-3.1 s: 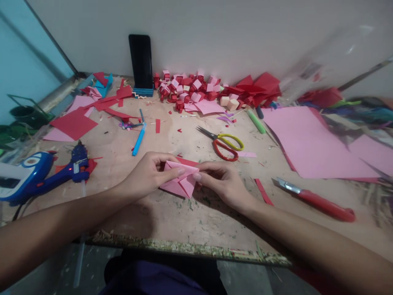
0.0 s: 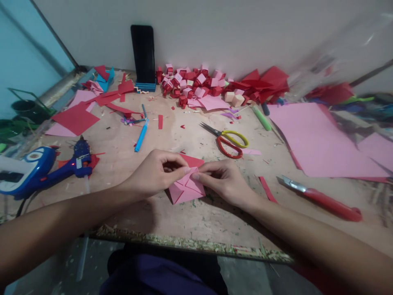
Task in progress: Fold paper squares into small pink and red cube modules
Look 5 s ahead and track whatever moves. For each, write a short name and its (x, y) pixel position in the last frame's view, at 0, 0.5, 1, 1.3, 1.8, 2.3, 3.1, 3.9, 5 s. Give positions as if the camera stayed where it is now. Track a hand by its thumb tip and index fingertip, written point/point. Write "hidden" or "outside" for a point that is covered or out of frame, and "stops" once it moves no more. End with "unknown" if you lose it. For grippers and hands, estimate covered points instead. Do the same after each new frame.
folded pink paper square: (185, 185) (182, 188) (182, 184) (183, 178) (188, 167) (189, 172) (186, 172) (185, 174) (180, 162)
left hand: (190, 168)/(191, 175) (192, 170)/(194, 176) (189, 162)/(191, 167) (192, 159)/(189, 157) (191, 160)/(186, 165) (190, 166)/(189, 168) (189, 173)/(184, 180) (186, 174)/(176, 183) (183, 161)/(181, 168)
right hand: (189, 175)/(194, 184) (187, 174)/(197, 189) (186, 175)/(200, 189) (189, 170)/(196, 184) (194, 167)/(195, 175) (191, 169)/(194, 179) (190, 171)/(193, 181) (191, 168)/(194, 181) (198, 160)/(198, 170)

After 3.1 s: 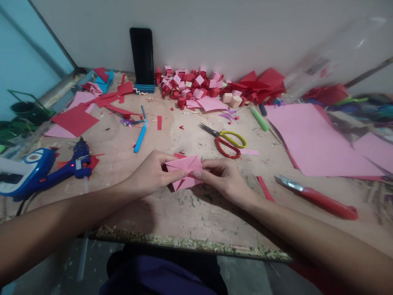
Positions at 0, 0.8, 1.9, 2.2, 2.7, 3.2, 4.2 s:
folded pink paper square: (185, 172) (184, 174) (179, 162) (185, 160) (186, 167) stops
left hand: (188, 173)/(183, 180) (184, 174)/(175, 183) (182, 162)/(180, 168) (187, 161)/(180, 172) (187, 168)/(186, 173) (189, 166)/(183, 175) (190, 166)/(186, 164)
right hand: (189, 171)/(192, 181) (190, 168)/(193, 181) (197, 160)/(197, 170) (192, 171)/(191, 175) (190, 170)/(194, 179) (193, 163)/(199, 180) (193, 166)/(191, 171)

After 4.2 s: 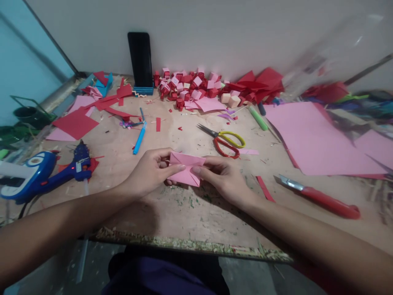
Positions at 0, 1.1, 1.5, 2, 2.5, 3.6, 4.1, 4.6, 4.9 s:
folded pink paper square: (185, 169) (185, 169) (190, 167) (191, 166) (198, 163) (200, 164) (192, 173) (191, 165) (188, 167)
right hand: (190, 167)/(189, 172) (186, 182)/(179, 163) (189, 170)/(189, 171) (191, 168)/(189, 170) (197, 168)/(190, 163) (194, 169)/(188, 163) (189, 177)/(183, 170) (196, 182)/(195, 173) (193, 180)/(190, 173)

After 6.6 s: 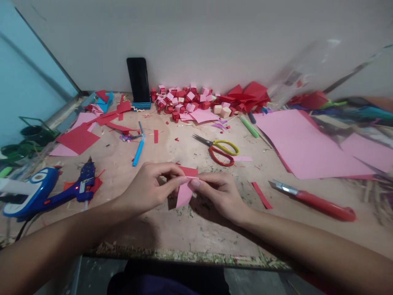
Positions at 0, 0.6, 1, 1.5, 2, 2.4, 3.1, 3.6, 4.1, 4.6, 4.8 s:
folded pink paper square: (185, 189) (187, 182) (187, 176) (189, 171) (189, 174) (191, 174) (192, 180) (191, 191) (188, 195) (186, 198) (185, 200)
left hand: (188, 178)/(187, 183) (184, 168)/(182, 174) (187, 176)/(185, 185) (188, 180)/(184, 188) (190, 182)/(189, 189) (189, 183)/(187, 191) (190, 184)/(185, 193) (188, 191)/(181, 202) (188, 190)/(172, 199) (186, 188)/(175, 201) (187, 189)/(176, 199)
right hand: (190, 180)/(189, 194) (186, 181)/(193, 196) (184, 183)/(186, 195) (184, 182)/(181, 191) (184, 184)/(183, 199) (185, 182)/(184, 199) (186, 185)/(187, 204) (187, 185)/(201, 203) (189, 185)/(207, 205) (189, 187)/(208, 205) (188, 188)/(207, 206)

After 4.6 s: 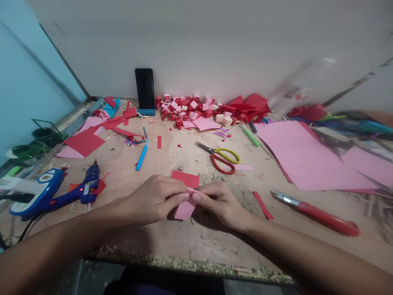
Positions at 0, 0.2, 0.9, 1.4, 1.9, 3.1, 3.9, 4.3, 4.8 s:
folded pink paper square: (187, 204) (187, 206) (184, 214) (183, 184) (191, 179) (192, 182) (188, 182) (187, 184) (181, 180)
left hand: (188, 194)/(176, 207) (189, 195)/(178, 205) (186, 195)/(178, 205) (185, 177)/(174, 192) (193, 190)/(186, 203) (195, 201)/(178, 200) (186, 177)/(187, 178) (183, 176)/(187, 176) (182, 176)/(181, 166)
right hand: (190, 193)/(209, 212) (190, 195)/(207, 214) (187, 197)/(193, 213) (185, 188)/(189, 197) (186, 189)/(189, 206) (189, 189)/(188, 195) (192, 179)/(195, 190) (194, 181)/(186, 180) (192, 187)/(184, 178)

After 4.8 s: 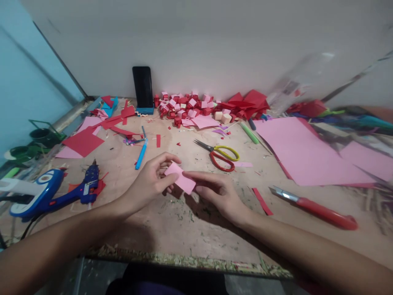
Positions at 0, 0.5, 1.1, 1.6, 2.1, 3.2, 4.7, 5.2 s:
folded pink paper square: (181, 178) (186, 183) (188, 188) (189, 196) (191, 199) (191, 187) (185, 177) (190, 175)
left hand: (181, 174)/(180, 164) (186, 179)/(188, 168) (185, 174)/(185, 183) (186, 181)/(189, 188) (189, 184)/(185, 196) (188, 181)/(185, 191) (192, 187)/(187, 191) (184, 176)/(184, 167)
right hand: (192, 185)/(183, 176) (186, 183)/(185, 186) (187, 185)/(193, 198) (188, 186)/(192, 200) (190, 182)/(193, 200) (188, 183)/(189, 203) (189, 182)/(183, 175) (193, 176)/(193, 184)

